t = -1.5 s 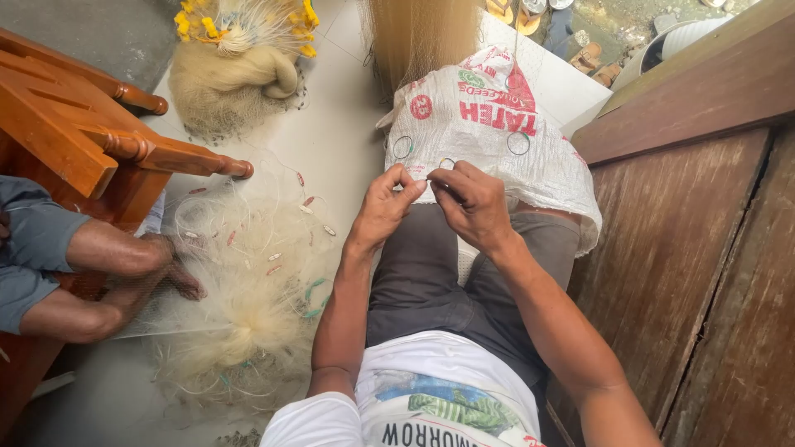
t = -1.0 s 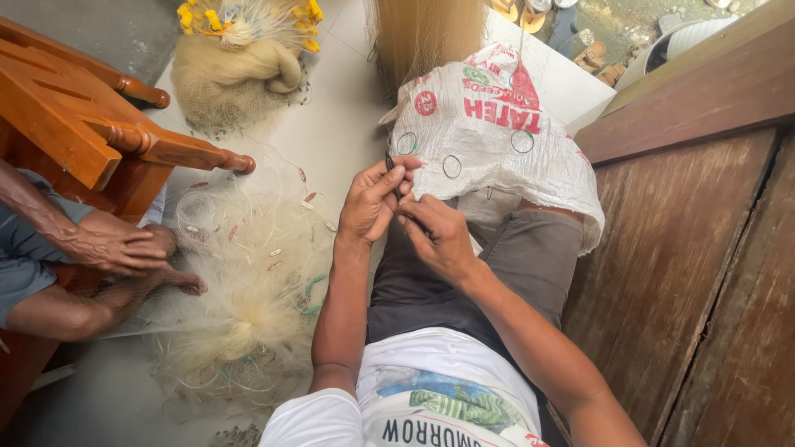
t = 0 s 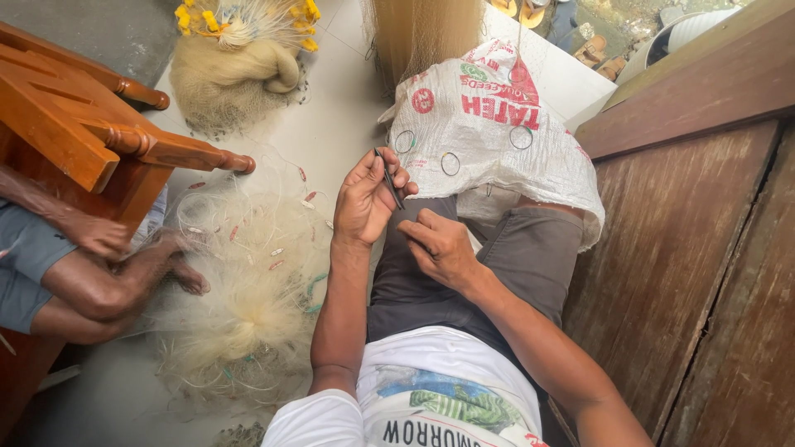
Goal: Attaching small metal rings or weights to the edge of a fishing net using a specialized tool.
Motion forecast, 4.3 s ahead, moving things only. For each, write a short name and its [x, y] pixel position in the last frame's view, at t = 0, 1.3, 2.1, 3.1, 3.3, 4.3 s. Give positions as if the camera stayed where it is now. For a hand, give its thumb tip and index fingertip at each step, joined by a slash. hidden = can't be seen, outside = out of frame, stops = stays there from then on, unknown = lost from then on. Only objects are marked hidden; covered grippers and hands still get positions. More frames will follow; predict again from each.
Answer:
black netting needle: [389, 180] [421, 198] [394, 173] [419, 197] [425, 198] [374, 180]
fine nylon fishing net edge: [400, 225] [435, 188] [404, 195] [427, 203] [435, 190] [382, 237]
left hand: [378, 158]/[394, 156] [419, 187]/[428, 186] [390, 158]/[394, 158] [420, 193]/[438, 181] [420, 192]/[438, 183] [370, 160]/[380, 150]
right hand: [406, 236]/[397, 229] [438, 186]/[438, 186] [404, 200]/[398, 196] [428, 208]/[425, 205] [437, 193]/[435, 191] [388, 244]/[380, 241]

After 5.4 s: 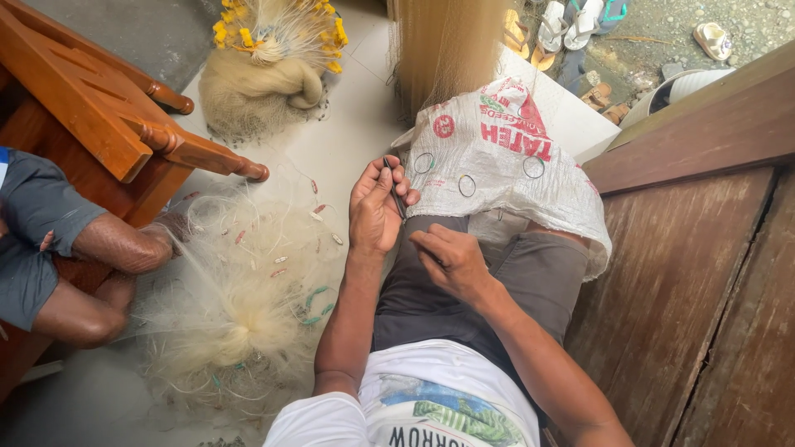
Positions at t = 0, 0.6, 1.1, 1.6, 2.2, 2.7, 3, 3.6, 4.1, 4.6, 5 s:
black netting needle: [394, 189] [434, 212] [421, 204] [405, 179] [419, 197] [433, 204] [419, 198] [391, 185] [434, 203] [420, 202] [400, 179]
fine nylon fishing net edge: [411, 236] [448, 201] [449, 203] [410, 232] [443, 208] [448, 204] [436, 206] [410, 231] [445, 196] [443, 202] [407, 225]
left hand: [388, 168]/[397, 157] [430, 201]/[450, 196] [442, 204]/[435, 207] [406, 173]/[415, 171] [419, 184]/[437, 183] [441, 210]/[441, 204] [432, 197]/[416, 208] [386, 167]/[400, 151] [428, 198]/[446, 188] [438, 204]/[434, 207] [400, 169]/[410, 160]
right hand: [417, 244]/[410, 240] [450, 206]/[450, 201] [455, 196]/[459, 201] [414, 239]/[406, 233] [448, 212]/[445, 207] [453, 198]/[455, 200] [439, 210]/[438, 208] [416, 242]/[408, 233] [449, 201]/[444, 197] [447, 197]/[449, 196] [412, 232]/[403, 228]

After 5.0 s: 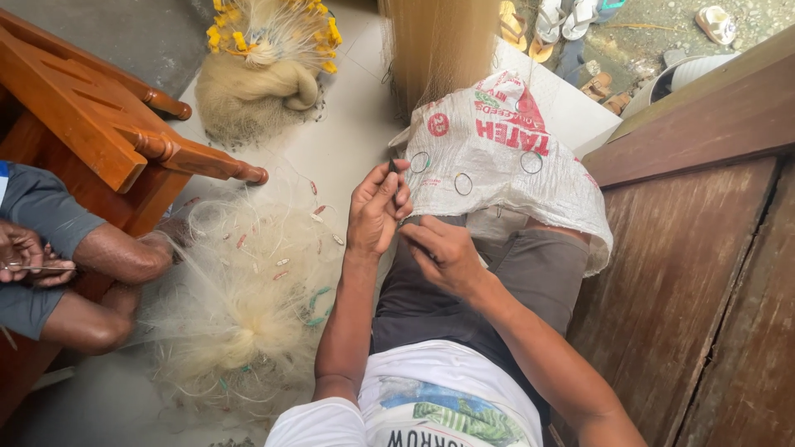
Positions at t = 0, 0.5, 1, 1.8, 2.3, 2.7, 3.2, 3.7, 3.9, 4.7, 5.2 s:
black netting needle: [395, 183] [392, 191] [430, 212] hidden hidden [376, 175] [394, 184] [397, 187] [393, 188] [391, 189] [403, 185]
fine nylon fishing net edge: [401, 230] [415, 223] [438, 203] [481, 200] [497, 184] [426, 256] [443, 257] [418, 268] [409, 256] [409, 255] [444, 224]
left hand: [394, 173]/[405, 163] [389, 177]/[403, 158] [427, 203]/[433, 200] [413, 189]/[411, 196] [421, 197]/[411, 209] [371, 167]/[379, 156] [394, 179]/[401, 154] [397, 182]/[404, 154] [393, 182]/[398, 156] [391, 184]/[395, 156] [397, 182]/[406, 153]
right hand: [407, 236]/[397, 233] [422, 233]/[415, 229] [440, 199]/[445, 200] [484, 200]/[483, 198] [501, 182]/[499, 179] [438, 260]/[423, 255] [451, 258]/[438, 256] [426, 270]/[414, 272] [416, 261]/[405, 259] [419, 259]/[404, 258] [455, 231]/[443, 223]

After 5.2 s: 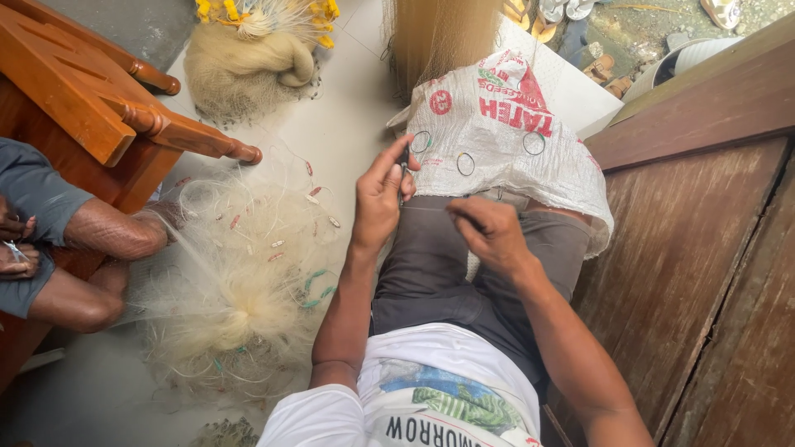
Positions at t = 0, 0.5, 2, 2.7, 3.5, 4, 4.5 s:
black netting needle: [404, 168] [430, 187] [411, 187] [393, 180] [430, 192] [427, 183] [423, 173]
fine nylon fishing net edge: [446, 209] [446, 181] [441, 180] [401, 214] [440, 183] [435, 190] [425, 200]
left hand: [398, 165]/[407, 134] [421, 181]/[441, 164] [434, 187]/[427, 190] [387, 157]/[405, 153] [424, 181]/[436, 183] [427, 187]/[414, 197] [444, 170]/[448, 182]
right hand: [457, 216]/[445, 207] [449, 179]/[452, 180] [447, 181]/[445, 181] [410, 224]/[400, 219] [444, 178]/[447, 181] [437, 190]/[438, 191] [428, 206]/[420, 201]

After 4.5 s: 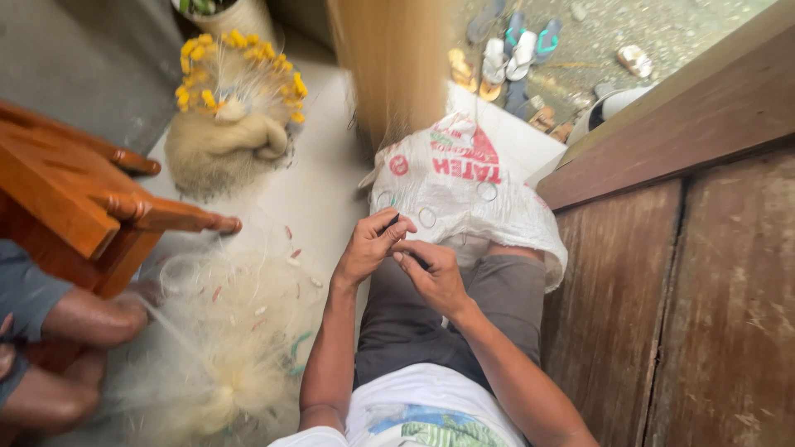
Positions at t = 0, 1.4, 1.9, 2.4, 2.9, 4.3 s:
black netting needle: [390, 225] [380, 208] [383, 224] [395, 267] [387, 241] [382, 236]
fine nylon fishing net edge: [394, 250] [465, 234] [414, 236] [424, 301] [445, 285] [400, 268]
left hand: [408, 220]/[414, 231] [392, 190]/[397, 201] [397, 207]/[400, 219] [411, 260]/[403, 274] [396, 234]/[401, 249] [372, 212]/[384, 220]
right hand: [396, 254]/[389, 251] [465, 238]/[462, 232] [416, 246]/[414, 240] [428, 309]/[425, 305] [448, 292]/[446, 279] [401, 268]/[396, 266]

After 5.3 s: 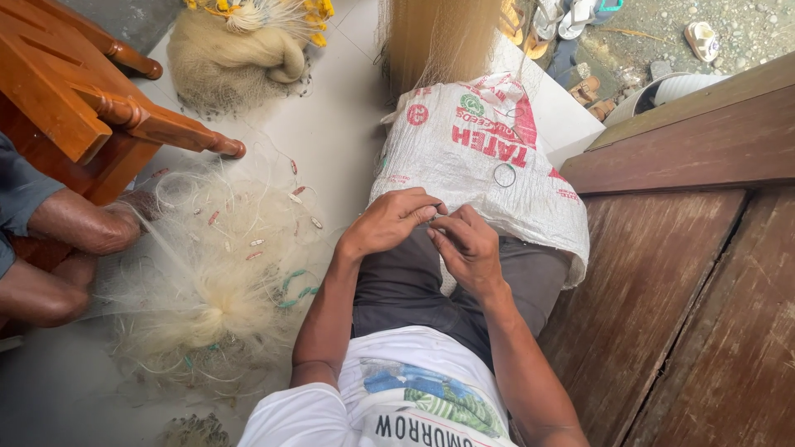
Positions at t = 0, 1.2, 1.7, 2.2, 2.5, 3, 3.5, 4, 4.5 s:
black netting needle: [431, 216] hidden [392, 180] [420, 192] [429, 207] [412, 194] [396, 181] [401, 176] [436, 208]
fine nylon fishing net edge: [431, 225] [425, 217] [399, 221] [428, 206] [434, 202] [440, 202] [397, 221] [413, 216] [445, 206]
left hand: [432, 207]/[446, 208] [414, 175]/[407, 188] [389, 157]/[403, 154] [416, 186]/[439, 185] [427, 196]/[440, 197] [435, 204]/[424, 208] [398, 169]/[411, 156] [398, 174]/[414, 153] [432, 210]/[439, 203]
right hand: [429, 229]/[429, 225] [426, 219]/[423, 213] [403, 227]/[395, 220] [429, 207]/[427, 205] [434, 202]/[436, 200] [446, 200]/[448, 199] [399, 226]/[394, 225] [413, 217]/[410, 214] [447, 204]/[449, 201]

